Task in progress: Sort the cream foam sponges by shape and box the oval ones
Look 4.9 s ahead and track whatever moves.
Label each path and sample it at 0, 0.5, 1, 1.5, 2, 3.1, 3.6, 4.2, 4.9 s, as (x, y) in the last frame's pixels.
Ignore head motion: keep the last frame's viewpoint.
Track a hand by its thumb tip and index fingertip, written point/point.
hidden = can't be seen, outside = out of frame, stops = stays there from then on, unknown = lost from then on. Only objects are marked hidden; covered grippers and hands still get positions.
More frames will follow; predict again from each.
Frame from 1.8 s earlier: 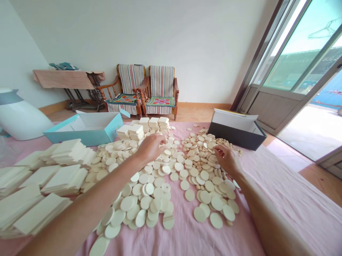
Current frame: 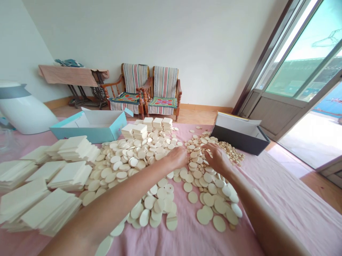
cream oval sponge: hidden hidden hidden (183, 174) (185, 175) (164, 152) hidden hidden hidden
left hand: (188, 157)/(187, 159) (168, 147)/(167, 148) (166, 180)/(168, 181) (155, 176)/(161, 174) (160, 176)/(163, 177) (150, 172)/(152, 172) stops
right hand: (206, 151)/(200, 149) (208, 154)/(204, 155) (191, 170)/(190, 168) (180, 158)/(179, 161) (182, 185)/(183, 170) (170, 154)/(171, 148) (198, 181)/(189, 172) (201, 185)/(199, 174) (197, 175)/(188, 170)

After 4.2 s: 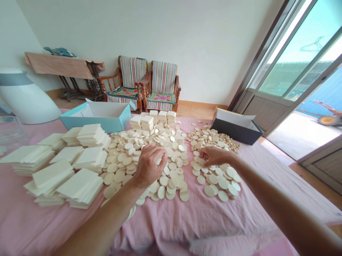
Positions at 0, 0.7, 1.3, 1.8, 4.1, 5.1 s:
right hand: (206, 167)/(203, 159) (202, 160)/(194, 156) (202, 157)/(198, 157) (199, 142)/(196, 141) (200, 138)/(199, 140) (180, 139)/(178, 139)

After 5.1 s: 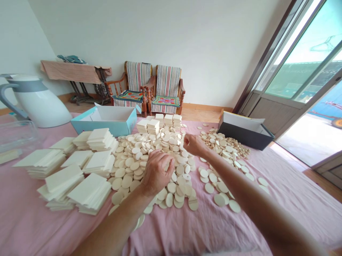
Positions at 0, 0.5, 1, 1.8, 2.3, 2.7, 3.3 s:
thin wooden stick: hidden hidden hidden hidden (193, 142) (183, 158) (172, 158)
right hand: (187, 144)/(184, 143) (224, 137)/(220, 135) (219, 138)/(218, 140) unknown

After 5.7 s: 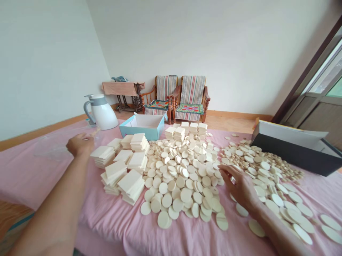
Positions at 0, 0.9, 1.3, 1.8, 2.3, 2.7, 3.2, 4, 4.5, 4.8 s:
cream oval sponge: hidden hidden hidden hidden (256, 157) (254, 166) (206, 147) hidden hidden hidden
cream oval sponge: hidden hidden hidden hidden hidden hidden hidden hidden (236, 160) (209, 145)
left hand: (92, 138)/(92, 135) (201, 175)/(205, 176) (202, 178)/(206, 179) (199, 176)/(203, 177) stops
right hand: (222, 172)/(218, 169) (265, 163)/(258, 163) (253, 169)/(251, 169) (249, 157)/(248, 157) (254, 159)/(254, 159) (255, 168)/(254, 165) (207, 145)/(208, 142) (253, 167)/(252, 165) (237, 163)/(234, 163) (210, 149)/(206, 143)

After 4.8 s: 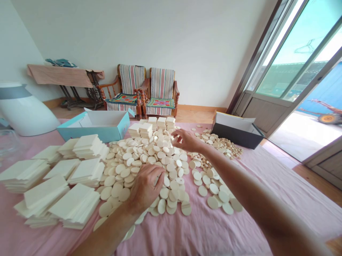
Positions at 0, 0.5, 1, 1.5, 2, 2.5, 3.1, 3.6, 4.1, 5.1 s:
small bunch of cream oval sponges: hidden hidden (196, 152) (189, 150) (197, 157) (196, 159) (195, 164) (196, 175) (200, 180) (171, 143)
right hand: (175, 143)/(172, 138) (200, 170)/(192, 162) (197, 157)/(192, 153) (188, 155)/(187, 155) (198, 160)/(195, 160) (200, 165)/(195, 160) (195, 171)/(192, 165) (200, 181)/(194, 174) (206, 183)/(199, 181) (169, 146)/(171, 145)

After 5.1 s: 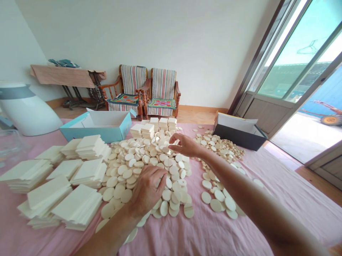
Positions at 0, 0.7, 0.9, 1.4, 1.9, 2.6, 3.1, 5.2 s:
cream oval sponge: hidden hidden hidden (209, 142) (210, 141) (181, 137) hidden hidden
left hand: (165, 175)/(169, 176) (161, 176)/(168, 173) (163, 175)/(169, 172) (165, 174)/(169, 172) (165, 174)/(169, 173) (165, 174)/(170, 172) (162, 174)/(167, 172) (188, 138)/(187, 134)
right hand: (171, 147)/(173, 146) (198, 126)/(201, 128) (199, 131)/(202, 131) (208, 143)/(208, 145) (210, 143)/(207, 144) (187, 137)/(183, 136) (193, 129)/(196, 127) (204, 134)/(200, 135)

